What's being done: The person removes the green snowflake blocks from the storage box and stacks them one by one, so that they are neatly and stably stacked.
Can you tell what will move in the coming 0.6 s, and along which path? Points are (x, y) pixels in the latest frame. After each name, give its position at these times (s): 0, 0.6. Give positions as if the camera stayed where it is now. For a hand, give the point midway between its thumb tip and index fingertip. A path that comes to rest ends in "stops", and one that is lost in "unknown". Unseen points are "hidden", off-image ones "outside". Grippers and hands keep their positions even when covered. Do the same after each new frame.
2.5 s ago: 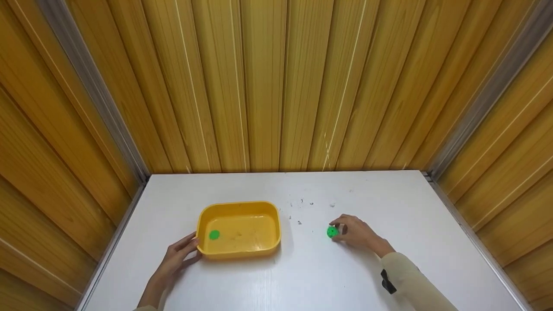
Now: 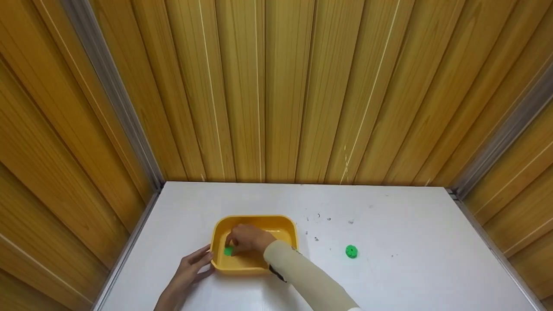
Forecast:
green snowflake block: (228, 251) (241, 249)
right hand: (233, 253) (244, 253)

